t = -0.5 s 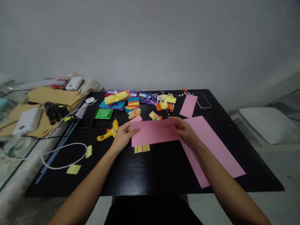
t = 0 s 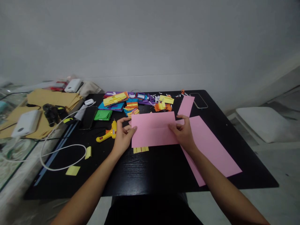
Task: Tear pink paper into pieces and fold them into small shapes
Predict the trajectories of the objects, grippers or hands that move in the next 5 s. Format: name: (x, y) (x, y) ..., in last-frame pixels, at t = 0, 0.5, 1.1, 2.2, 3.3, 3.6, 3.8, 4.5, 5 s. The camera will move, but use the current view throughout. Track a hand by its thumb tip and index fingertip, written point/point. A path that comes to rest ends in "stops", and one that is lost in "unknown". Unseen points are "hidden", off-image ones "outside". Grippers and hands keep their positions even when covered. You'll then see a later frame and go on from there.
small pink paper piece: (154, 129) (156, 139) (160, 155) (148, 166) (152, 163) (152, 164) (148, 164) (151, 164) (145, 166)
left hand: (137, 126)/(133, 121) (138, 143)/(136, 135) (138, 161)/(142, 162) (129, 158)/(130, 161) (144, 172)/(148, 160) (140, 172)/(142, 160) stops
right hand: (169, 123)/(175, 117) (174, 143)/(174, 133) (173, 153)/(171, 145) (167, 155)/(167, 158) (171, 162)/(166, 155) (171, 163)/(164, 155) (156, 166)/(148, 162) (169, 156)/(167, 152) (143, 154)/(145, 157)

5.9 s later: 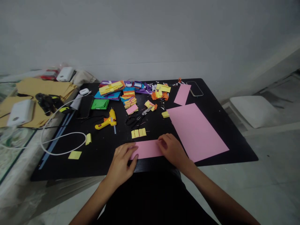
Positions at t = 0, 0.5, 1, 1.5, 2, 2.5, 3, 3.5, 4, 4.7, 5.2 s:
small pink paper piece: (146, 149) (150, 155) (144, 153) (143, 153) (144, 153) (145, 155) (151, 158) (157, 165) (143, 164) (142, 153) (147, 154)
left hand: (136, 155)/(139, 147) (149, 145)/(146, 150) (135, 143)/(132, 149) (127, 143)/(123, 150) (123, 144)/(118, 152) (118, 143)/(118, 152) (151, 170)/(154, 161) (157, 183)/(159, 163) (143, 155)/(144, 154) (142, 133)/(140, 125) (148, 130)/(145, 133)
right hand: (161, 139)/(161, 142) (154, 149)/(155, 149) (154, 149)/(155, 149) (154, 149)/(155, 149) (155, 149)/(156, 150) (163, 169)/(158, 159) (163, 167)/(158, 165) (162, 145)/(162, 150) (178, 133)/(163, 135) (145, 136)/(148, 134) (147, 132)/(148, 133)

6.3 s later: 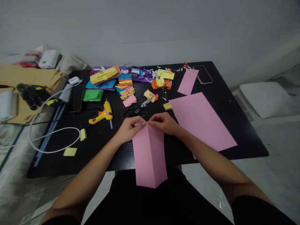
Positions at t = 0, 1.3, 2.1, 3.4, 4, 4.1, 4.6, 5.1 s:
small pink paper piece: (150, 155) (155, 152) (150, 155) (147, 153) (144, 145) (144, 146) (158, 140) (161, 141)
pink paper strip: hidden hidden (163, 148) (174, 145) (166, 145) (165, 146) (169, 155) (172, 157)
left hand: (147, 123)/(146, 127) (154, 148)/(154, 133) (151, 147)/(150, 131) (150, 148)/(153, 141) (143, 169)/(153, 153) (145, 167)/(152, 151) (156, 163)/(166, 150) (161, 168)/(170, 160)
right hand: (148, 123)/(148, 125) (161, 143)/(157, 131) (162, 141)/(161, 128) (161, 130)/(153, 123) (163, 138)/(159, 128) (162, 139)/(158, 128) (162, 116)/(153, 125) (160, 116)/(157, 116)

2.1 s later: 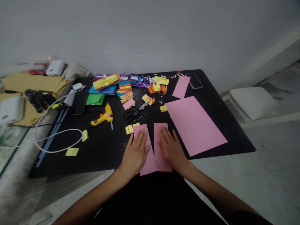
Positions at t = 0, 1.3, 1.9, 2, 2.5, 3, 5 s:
small pink paper piece: (148, 153) (145, 152) (142, 144) (143, 144) (155, 138) (158, 139) hidden
pink paper strip: (161, 148) (170, 144) (163, 144) (162, 145) (166, 152) (168, 154) hidden
large pink paper sheet: (195, 124) (195, 124) (195, 124) (195, 124) (195, 124) (195, 124) (147, 140)
left hand: (149, 146)/(148, 131) (148, 147)/(150, 140) (142, 167)/(151, 151) (143, 164)/(150, 148) (154, 160)/(162, 147) (159, 164)/(166, 156) (130, 124)/(132, 132)
right hand: (160, 141)/(158, 129) (158, 130)/(150, 124) (160, 138)/(156, 129) (159, 138)/(155, 129) (158, 116)/(151, 125) (157, 117)/(154, 117) (162, 120)/(158, 119)

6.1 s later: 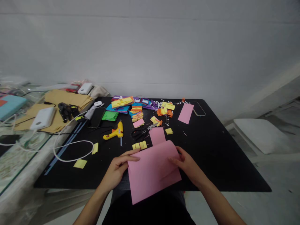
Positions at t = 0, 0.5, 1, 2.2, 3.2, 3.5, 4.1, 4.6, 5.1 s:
large pink paper sheet: (154, 170) (149, 169) (150, 166) (149, 166) (151, 169) (152, 166) (155, 166) (155, 167) (156, 169)
left hand: (132, 162)/(139, 160) (149, 160)/(151, 146) (149, 156)/(145, 147) (143, 154)/(142, 150) (138, 147)/(139, 145) (135, 142)/(134, 143) (135, 143)/(134, 142) (136, 145)/(133, 147) (139, 145)/(140, 148)
right hand: (169, 155)/(168, 147) (161, 159)/(152, 142) (160, 145)/(161, 147) (158, 144)/(156, 141) (157, 144)/(155, 140) (158, 143)/(156, 141) (160, 142)/(157, 140) (160, 142)/(158, 142) (165, 142)/(163, 142)

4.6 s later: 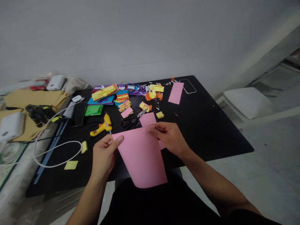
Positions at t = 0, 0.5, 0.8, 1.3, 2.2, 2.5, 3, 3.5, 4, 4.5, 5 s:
large pink paper sheet: (143, 157) (147, 157) (148, 160) (153, 171) (152, 159) (155, 146) (150, 149) (150, 148) (150, 149) (153, 150) (156, 163)
left hand: (123, 137)/(121, 139) (126, 137)/(130, 138) (130, 138)/(132, 140) (150, 137)/(150, 143) (141, 139)/(142, 144) (128, 134)/(134, 137) (136, 137)/(130, 149) (136, 137)/(134, 144) (135, 138)/(135, 143) (133, 141)/(130, 151) (143, 146)/(142, 150)
right hand: (148, 130)/(146, 129) (153, 128)/(152, 128) (157, 129)/(155, 130) (147, 132)/(148, 135) (146, 145)/(148, 150) (158, 126)/(158, 132) (157, 126)/(156, 129) (157, 125)/(156, 128) (159, 124)/(156, 128) (159, 125)/(158, 132) (138, 150)/(145, 154)

